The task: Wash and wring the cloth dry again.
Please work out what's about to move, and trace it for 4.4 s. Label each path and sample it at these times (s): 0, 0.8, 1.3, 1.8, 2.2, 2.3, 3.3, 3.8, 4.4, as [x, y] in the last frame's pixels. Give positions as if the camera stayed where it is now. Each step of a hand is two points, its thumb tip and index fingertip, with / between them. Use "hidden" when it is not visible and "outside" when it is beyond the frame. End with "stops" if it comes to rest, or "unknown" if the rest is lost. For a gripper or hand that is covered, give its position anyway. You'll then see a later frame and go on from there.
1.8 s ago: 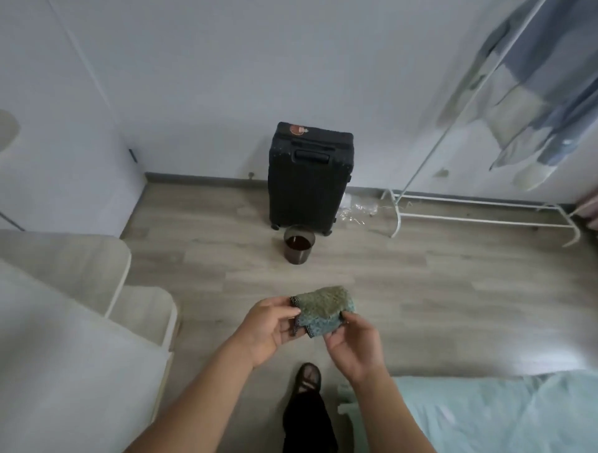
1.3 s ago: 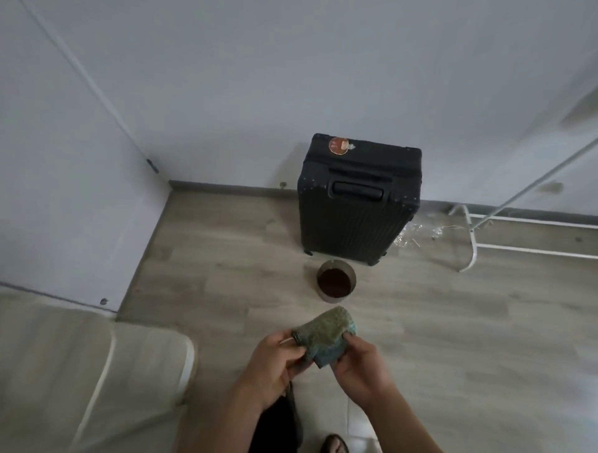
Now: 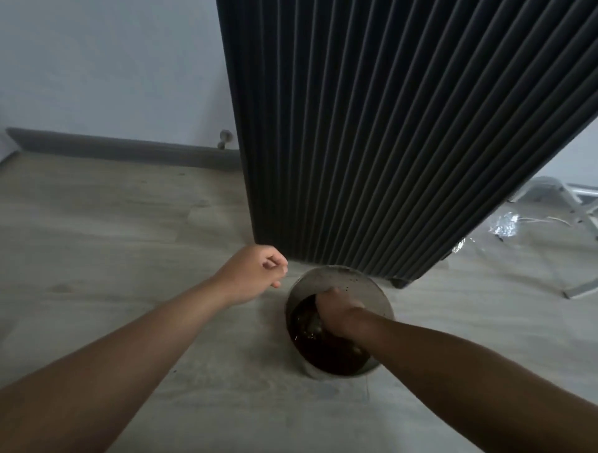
teal knitted cleaning cloth: hidden [337, 347] [325, 324] [351, 305] [331, 309] [329, 307] [326, 304] [330, 319] [323, 319]
left hand: [285, 270]/[287, 270] [292, 306]/[287, 299] [289, 282]/[294, 274] [329, 319]/[325, 303] [322, 297]/[321, 288] [311, 297]/[312, 292] [316, 321]/[337, 322] [312, 312]/[314, 299] [318, 294]/[315, 273]
right hand: [322, 317]/[323, 312] [329, 329]/[323, 325] [335, 319]/[330, 314] [377, 284]/[345, 286] [341, 308]/[335, 300] [338, 308]/[336, 296] [350, 286]/[330, 305] [338, 283]/[320, 296] [324, 310]/[324, 309]

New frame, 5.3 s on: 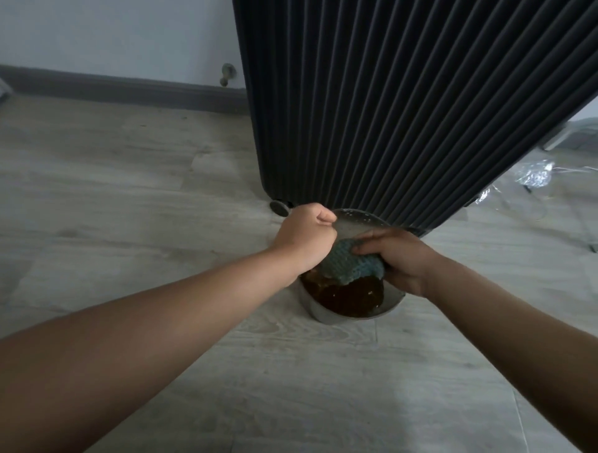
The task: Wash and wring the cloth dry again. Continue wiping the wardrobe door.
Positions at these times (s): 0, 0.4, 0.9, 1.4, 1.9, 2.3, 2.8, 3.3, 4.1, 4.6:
teal knitted cleaning cloth: [348, 262] [331, 264] [347, 253] [332, 256] [356, 247] [372, 246] hidden hidden hidden hidden
left hand: [330, 234]/[339, 219] [335, 255]/[334, 246] [337, 248]/[333, 240] [321, 269]/[346, 261] [344, 254]/[349, 250] [289, 217]/[294, 218] [313, 239]/[310, 231] [314, 238]/[313, 244] unknown
right hand: [352, 256]/[346, 249] [359, 232]/[349, 243] [350, 200]/[347, 224] [346, 224]/[326, 254] [338, 207]/[316, 232] [354, 221]/[341, 222] [341, 235]/[348, 251] [351, 192]/[361, 221] unknown

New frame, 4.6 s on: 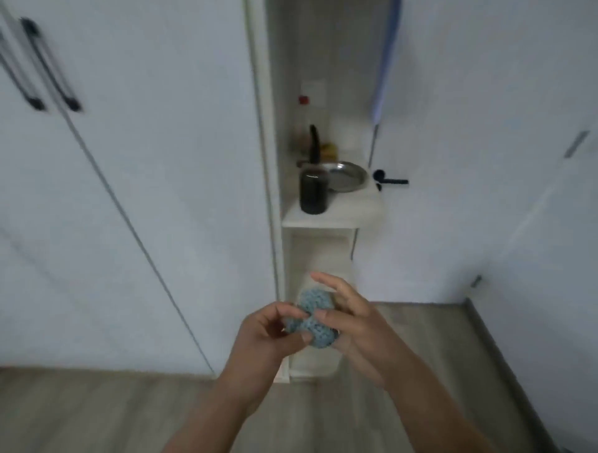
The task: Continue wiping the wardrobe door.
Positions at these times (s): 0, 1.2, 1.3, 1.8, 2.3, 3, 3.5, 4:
teal knitted cleaning cloth: [315, 318] outside outside outside outside outside outside outside
left hand: [303, 341]/[300, 320] outside outside outside outside outside outside outside
right hand: [302, 316]/[298, 280] outside outside outside outside outside outside outside

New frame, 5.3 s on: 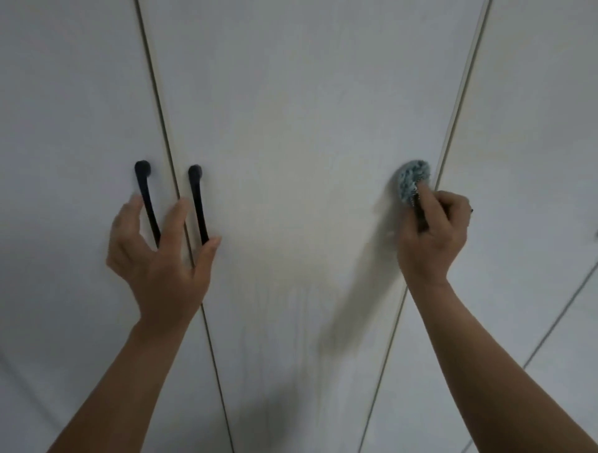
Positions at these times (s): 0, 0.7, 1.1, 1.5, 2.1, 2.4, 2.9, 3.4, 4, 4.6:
teal knitted cleaning cloth: [415, 187] [377, 211] [404, 152] [318, 259] [291, 257] [284, 233] [263, 216] [215, 259] [220, 265] [251, 279]
left hand: [210, 229]/[176, 204] [208, 233]/[197, 198] [207, 234]/[198, 203] [209, 234]/[200, 202] [216, 305]/[165, 275] [217, 309]/[166, 277] [216, 309]/[167, 279] [216, 308]/[167, 277] [210, 340]/[166, 315] [215, 344]/[172, 315]
right hand: [423, 202]/[426, 184] [383, 231]/[381, 215] [409, 174]/[407, 152] [318, 258]/[306, 251] [290, 256]/[279, 249] [284, 241]/[272, 230] [264, 222]/[254, 211] [206, 257]/[201, 251] [211, 265]/[205, 261] [234, 292]/[228, 287]

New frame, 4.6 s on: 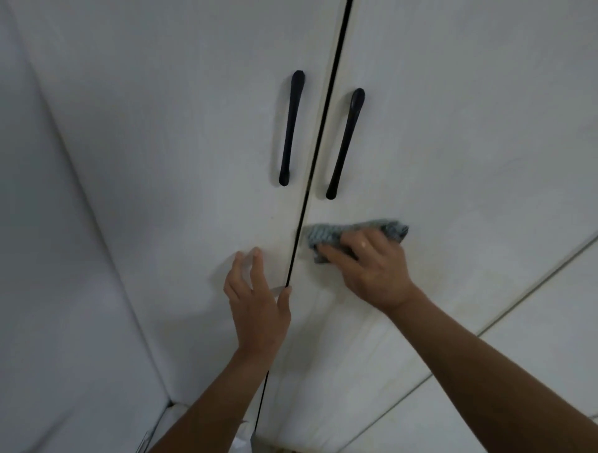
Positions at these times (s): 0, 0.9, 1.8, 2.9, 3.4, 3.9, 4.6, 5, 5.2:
teal knitted cleaning cloth: [353, 237] [386, 199] [429, 244] [497, 253] [470, 300] [439, 329] [433, 320] [463, 297] [408, 296]
left hand: [289, 290]/[259, 251] [288, 288]/[258, 252] [287, 289]/[256, 251] [287, 291]/[253, 252] [288, 286]/[252, 252] [286, 293]/[248, 269] [290, 311]/[264, 280] [286, 311]/[266, 280] [283, 310]/[265, 280]
right hand: [331, 245]/[326, 239] [368, 200]/[360, 198] [415, 241]/[411, 235] [482, 256]/[473, 246] [463, 301]/[460, 289] [434, 328]/[432, 319] [434, 332]/[429, 314] [450, 306]/[464, 283] [406, 306]/[397, 286]

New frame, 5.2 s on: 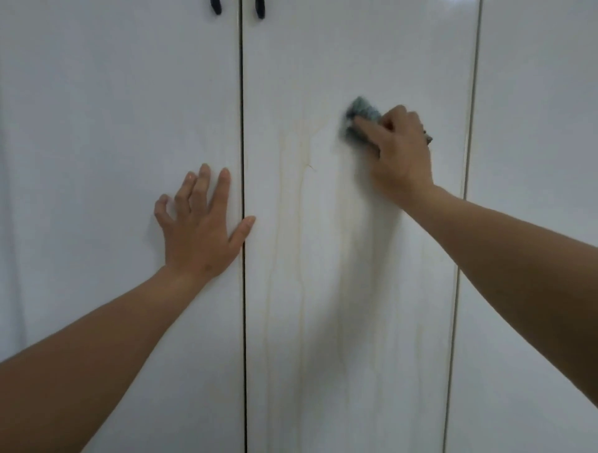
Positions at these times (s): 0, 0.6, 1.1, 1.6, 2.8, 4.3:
teal knitted cleaning cloth: [372, 123] [357, 169] [327, 151] [302, 168] [280, 271] [296, 274]
left hand: [247, 217]/[218, 174] [246, 228]/[220, 178] [246, 231]/[220, 180] [247, 231]/[221, 181] [248, 313]/[200, 269] [249, 314]/[200, 266]
right hand: [377, 143]/[357, 119] [358, 181]/[342, 168] [328, 167]/[310, 149] [300, 180]/[287, 168] [287, 287]/[263, 276] [307, 285]/[284, 280]

